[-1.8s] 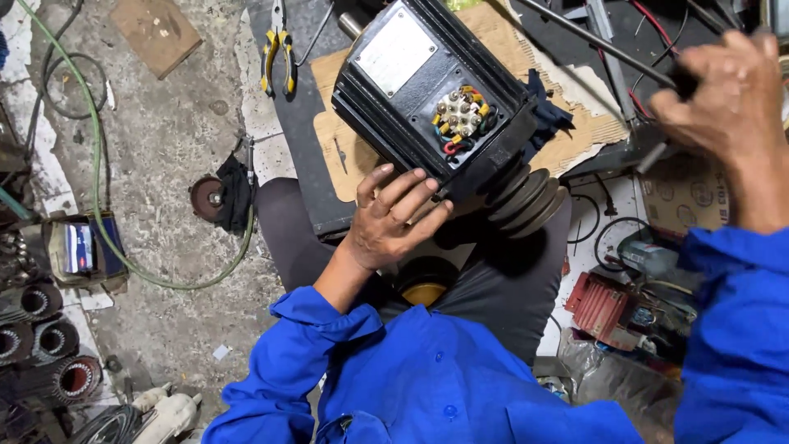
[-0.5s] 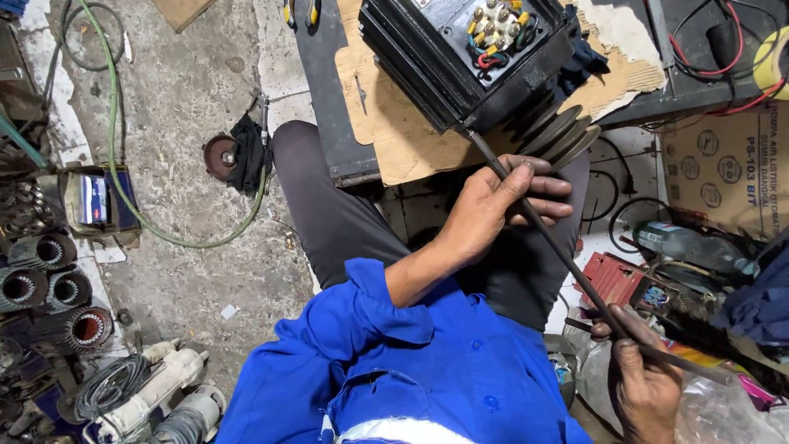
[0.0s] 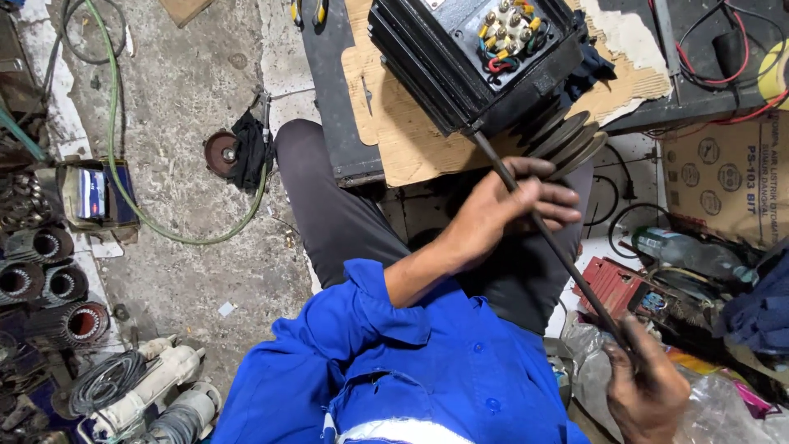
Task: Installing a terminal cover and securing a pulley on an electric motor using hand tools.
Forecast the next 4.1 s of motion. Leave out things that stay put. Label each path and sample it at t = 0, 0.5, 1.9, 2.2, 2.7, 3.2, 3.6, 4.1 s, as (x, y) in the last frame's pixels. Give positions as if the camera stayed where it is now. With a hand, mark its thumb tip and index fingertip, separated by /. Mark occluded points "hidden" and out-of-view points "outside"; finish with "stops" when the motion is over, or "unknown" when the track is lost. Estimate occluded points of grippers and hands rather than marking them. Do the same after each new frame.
left hand: (531, 187)/(548, 168) (558, 224)/(563, 205) (553, 232)/(548, 217) (559, 230)/(544, 223) (544, 221)/(544, 210) (545, 217)/(549, 195) (541, 219)/(532, 206) (527, 210)/(541, 189)
right hand: (612, 350)/(633, 321) (648, 356)/(742, 345) (689, 346)/(754, 349) (622, 349)/(665, 349) (678, 352)/(724, 332) (645, 339)/(647, 326) (665, 344)/(731, 342) (658, 326)/(618, 317)

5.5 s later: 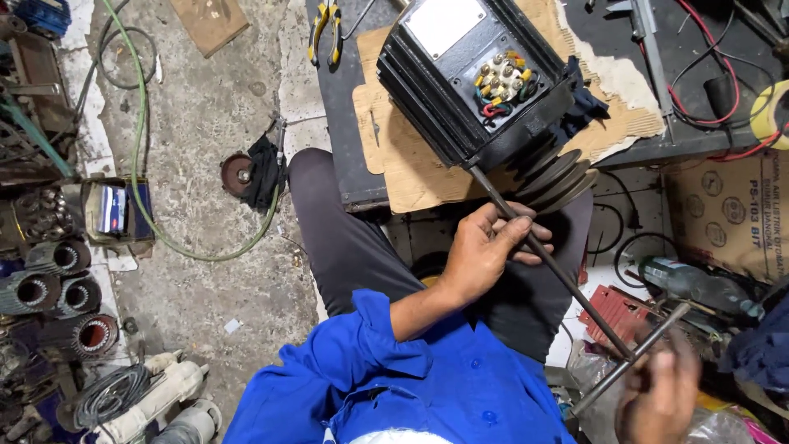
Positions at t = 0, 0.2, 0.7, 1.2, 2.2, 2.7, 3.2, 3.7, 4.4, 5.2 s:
T-handle socket wrench: (555, 268) (552, 264) (570, 288) (669, 241) (649, 222) (648, 216) (649, 216) (662, 222) (662, 221) (654, 224)
left hand: (523, 223)/(531, 214) (522, 222)/(529, 213) (535, 240)/(544, 230) (663, 180)/(665, 170) (642, 171)/(644, 161) (656, 221)/(668, 197) (665, 224)/(663, 213) (670, 235)/(674, 218) (677, 237)/(681, 217) (664, 230)/(669, 216)
right hand: (662, 355)/(667, 324) (601, 362)/(632, 345) (639, 368)/(641, 353) (742, 355)/(740, 340) (706, 317)/(716, 305) (742, 315)/(728, 296) (708, 327)/(730, 310) (730, 338)/outside (700, 324)/(753, 313) (696, 312)/(742, 309)

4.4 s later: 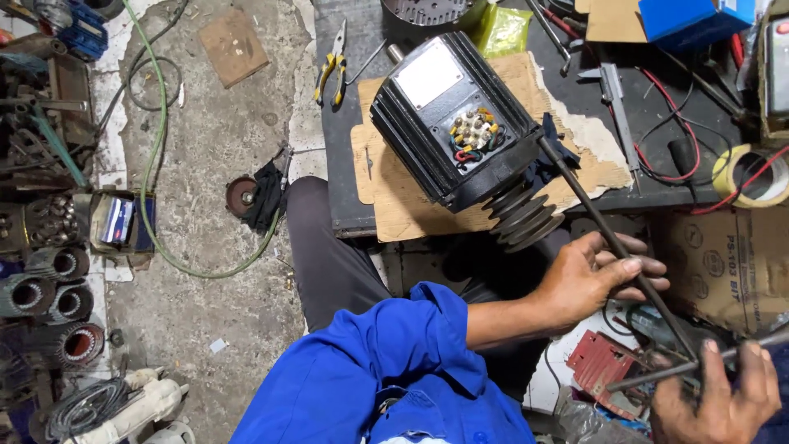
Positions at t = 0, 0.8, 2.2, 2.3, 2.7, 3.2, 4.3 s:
T-handle socket wrench: (623, 254) (616, 257) (611, 256) (611, 255) (612, 255) (607, 251) (630, 266)
left hand: (631, 267)/(637, 250) (621, 260)/(627, 249) (614, 258)/(619, 245) (615, 259)/(621, 245) (615, 258)/(619, 244) (606, 249)/(613, 241) (627, 279)/(634, 259)
right hand: (664, 356)/(708, 345) (658, 344)/(699, 342) (723, 347)/(670, 339) (720, 346)/(667, 341) (723, 330)/(676, 334) (650, 340)/(690, 326) (734, 365)/(716, 357)

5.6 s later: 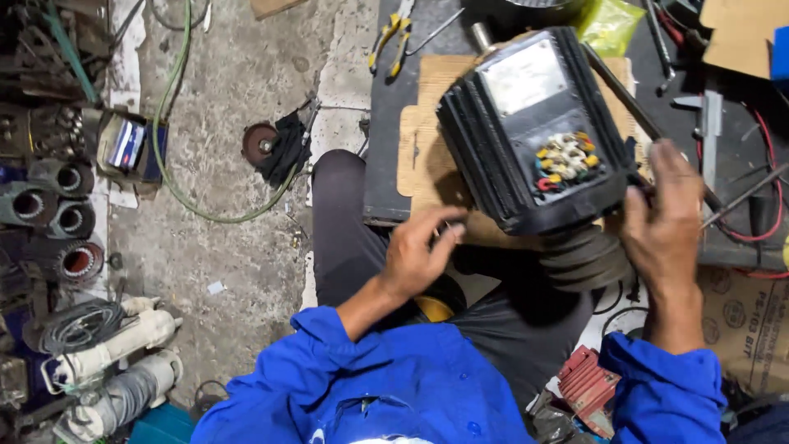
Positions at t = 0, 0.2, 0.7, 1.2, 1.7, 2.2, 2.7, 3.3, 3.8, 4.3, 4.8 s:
black electric motor with pulley: (538, 138) (546, 144) (549, 164) (541, 152) (521, 173) (508, 163) (503, 161) (497, 163) (509, 168) (519, 169) (506, 171)
dark blue cloth: (634, 160) (634, 160) (634, 160) (634, 160) (634, 160) (598, 187) (590, 173) (578, 181) (593, 196) (612, 215) (605, 205)
left hand: (457, 231)/(461, 213) (420, 170)/(421, 153) (437, 99)/(440, 79) (453, 110)/(464, 61) (466, 95)/(467, 64) (478, 103)/(468, 65) (476, 92)/(469, 68) (475, 90)/(467, 64) (461, 98)/(457, 69) (468, 98)/(458, 75) (469, 94)/(462, 70)
right hand: (635, 194)/(655, 147) (603, 190)/(605, 167) (615, 174)/(622, 149) (603, 170)/(614, 151) (607, 201)/(612, 186) (636, 164)/(636, 158) (602, 196)/(614, 170) (590, 186)/(613, 203) (617, 207)/(628, 210) (642, 236)/(650, 240) (653, 221)/(655, 213)

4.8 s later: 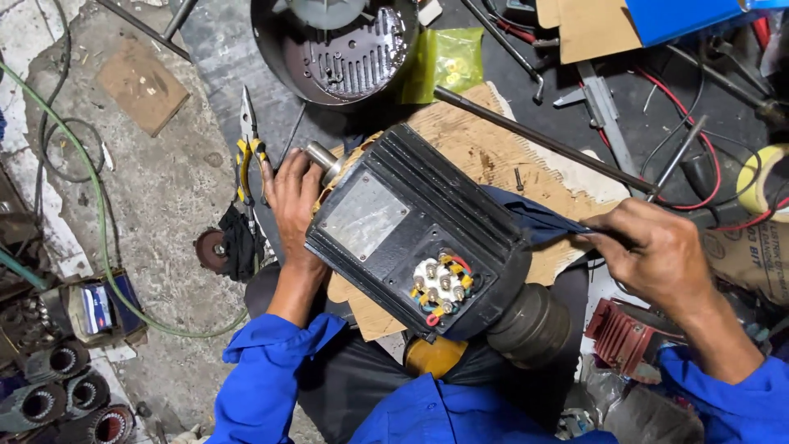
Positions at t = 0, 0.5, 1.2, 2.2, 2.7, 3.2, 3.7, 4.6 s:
right hand: (585, 237)/(584, 228) (577, 221)/(598, 214) (591, 214)/(601, 177) (597, 248)/(583, 233) (596, 223)/(605, 233) (599, 220)/(607, 214) (604, 207)/(604, 187) (617, 212)/(628, 180)

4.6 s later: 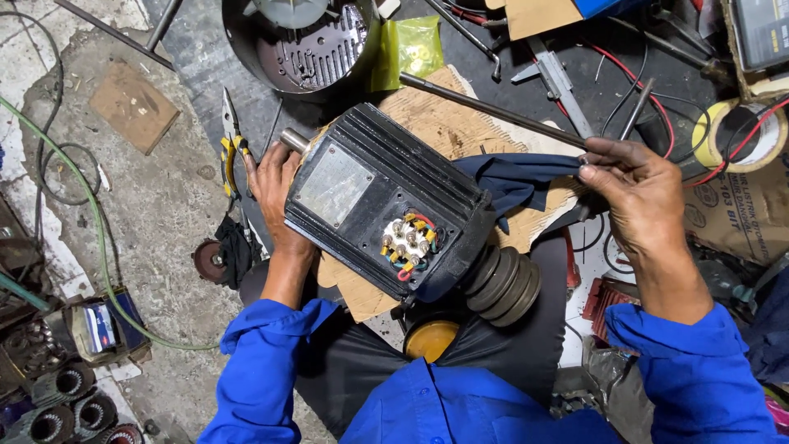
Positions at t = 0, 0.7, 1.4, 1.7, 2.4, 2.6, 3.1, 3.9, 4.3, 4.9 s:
black electric motor with pulley: (391, 210) (393, 208) (408, 205) (413, 208) (387, 240) (424, 206) (423, 209) (391, 233) (350, 271) (294, 268)
dark blue cloth: (520, 180) (509, 172) (545, 165) stops
left hand: (322, 171)/(307, 151) (317, 172)/(303, 147) (255, 229)/(235, 213) (499, 373)/(496, 364) (553, 351)/(569, 341) (350, 291)/(344, 326) (273, 78)/(268, 71) (526, 347)/(537, 317) (532, 381)/(535, 353) (402, 321)/(391, 326)
right hand: (586, 176)/(592, 145) (549, 190)/(531, 172) (569, 295)/(559, 282) (575, 254)/(558, 253) (548, 228)/(534, 228) (548, 219)/(520, 202) (555, 222)/(540, 214) (543, 223)/(531, 228) (549, 254)/(528, 262) (455, 245)/(428, 250)

